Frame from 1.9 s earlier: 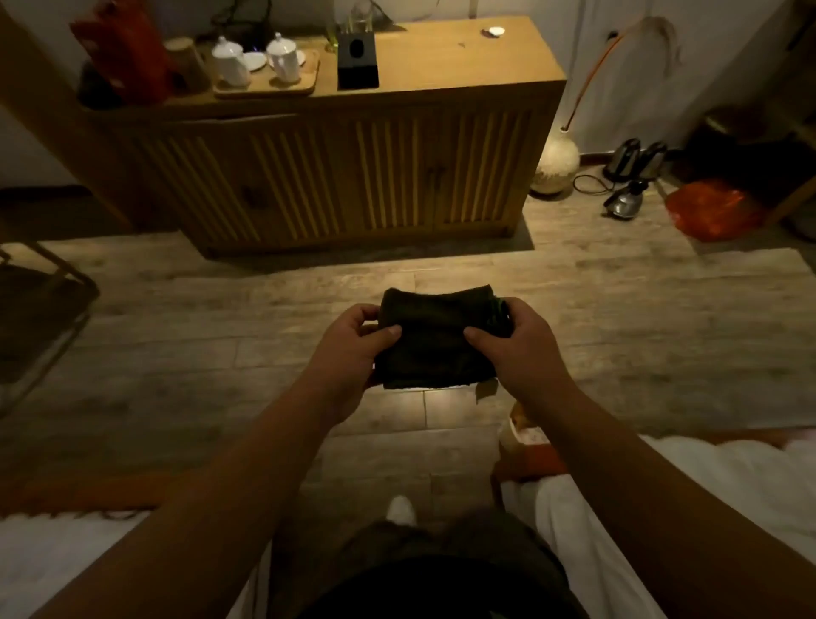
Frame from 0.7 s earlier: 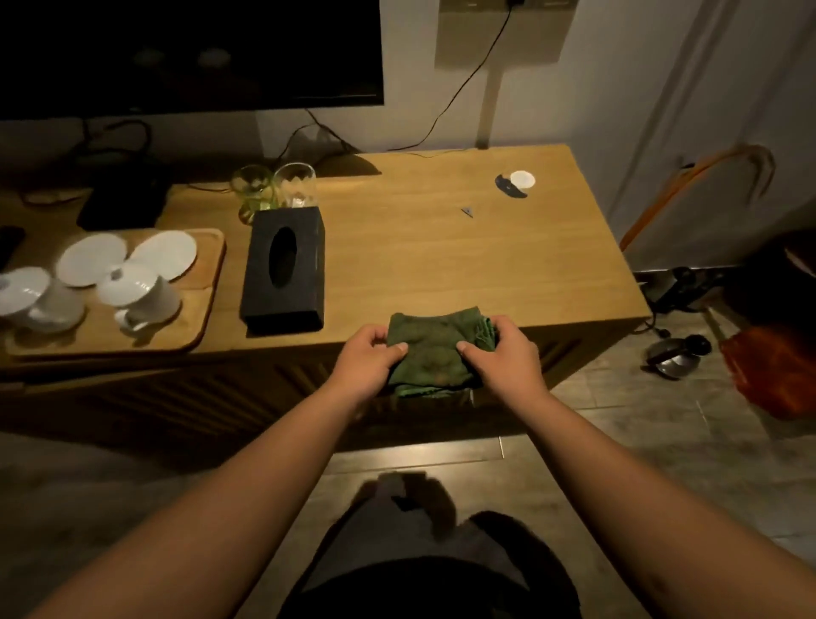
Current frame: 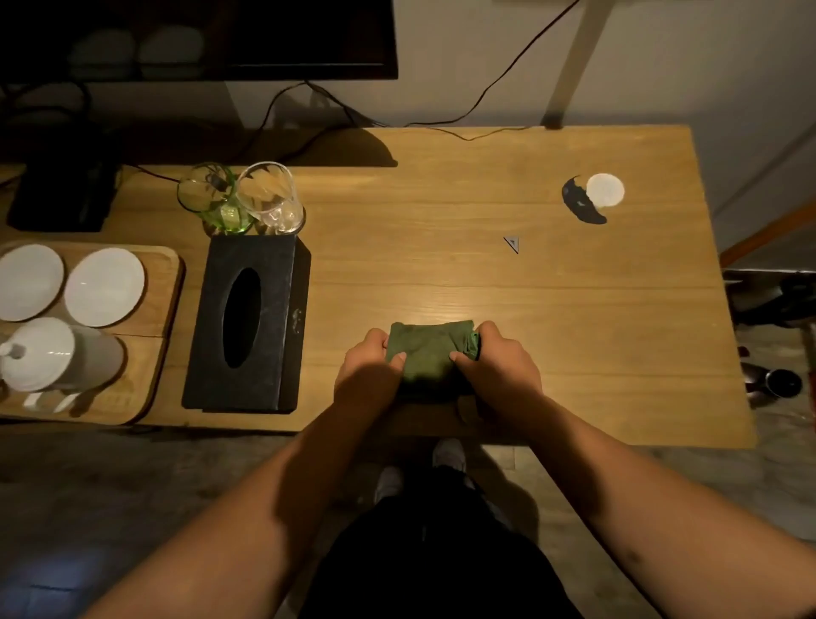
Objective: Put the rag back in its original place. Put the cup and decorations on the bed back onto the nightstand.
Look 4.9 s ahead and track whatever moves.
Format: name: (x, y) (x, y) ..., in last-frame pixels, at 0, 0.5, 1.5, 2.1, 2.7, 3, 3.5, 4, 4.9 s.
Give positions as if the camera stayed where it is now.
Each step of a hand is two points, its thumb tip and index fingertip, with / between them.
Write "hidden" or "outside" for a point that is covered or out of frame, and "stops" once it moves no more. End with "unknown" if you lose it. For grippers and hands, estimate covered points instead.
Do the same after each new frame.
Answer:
folded green rag: (431, 359) (452, 370) hidden hidden hidden hidden hidden hidden hidden
left hand: (402, 351)/(388, 349) (461, 322)/(444, 253) outside unknown
right hand: (452, 351)/(481, 347) (482, 344)/(528, 296) outside unknown

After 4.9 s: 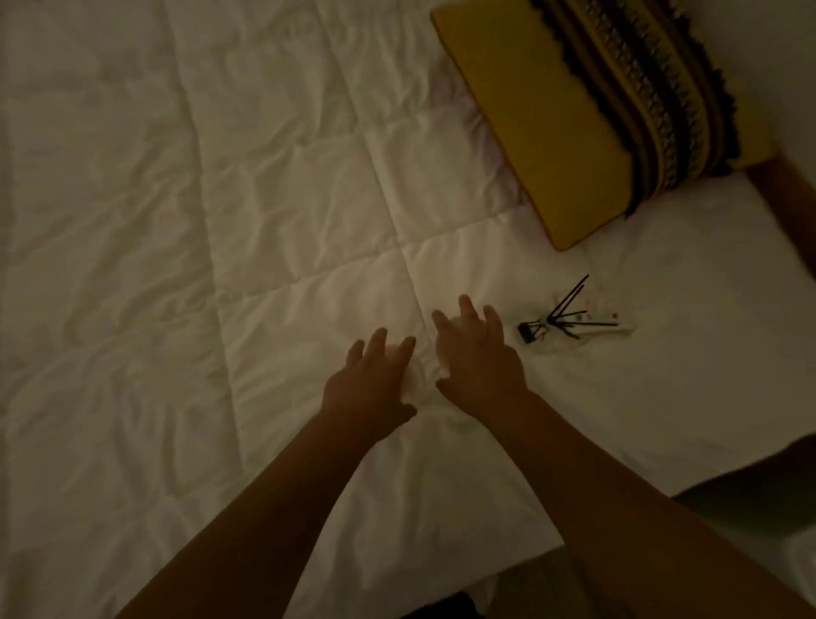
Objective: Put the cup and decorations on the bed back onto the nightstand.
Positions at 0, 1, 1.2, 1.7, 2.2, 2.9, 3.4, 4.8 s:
white cup: hidden (564, 419) (676, 459) outside outside outside outside hidden
white cup: hidden (622, 450) (725, 501) outside outside outside outside hidden
left hand: (418, 407)/(408, 330) (567, 460)/(590, 389) (677, 501)/(703, 437) outside outside outside outside (724, 355)/(698, 338)
right hand: (437, 378)/(438, 310) (594, 462)/(641, 409) (693, 506)/(752, 464) outside outside outside outside (737, 354)/(735, 313)

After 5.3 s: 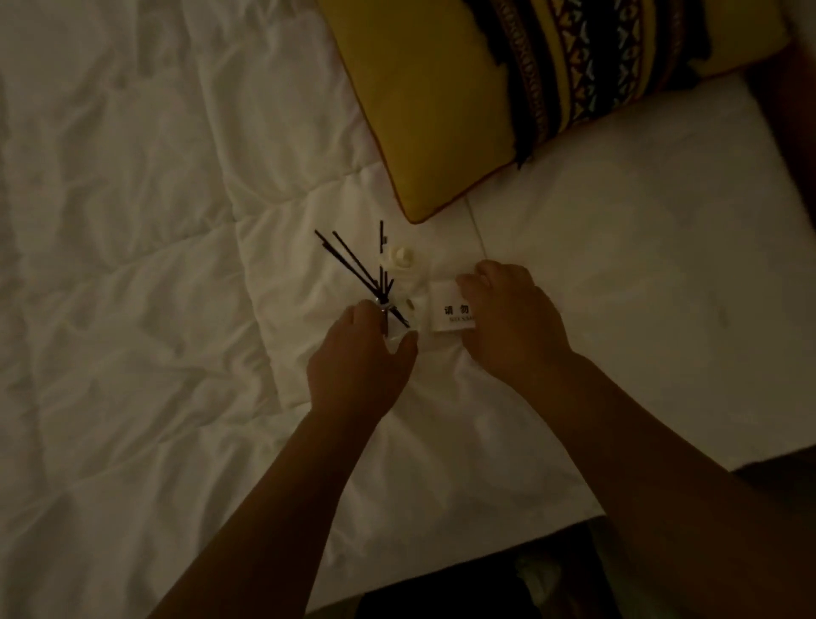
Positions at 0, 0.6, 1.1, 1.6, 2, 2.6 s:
reed diffuser with white rose: (389, 308) (399, 319) (504, 323) outside outside outside
small no-smoking sign: (455, 305) (461, 323) (592, 345) outside outside outside
left hand: (414, 332)/(385, 331) (411, 328)/(401, 297) (527, 336)/(525, 302) outside outside outside
right hand: (465, 326)/(463, 277) (454, 340)/(461, 275) (551, 373)/(607, 326) outside outside outside

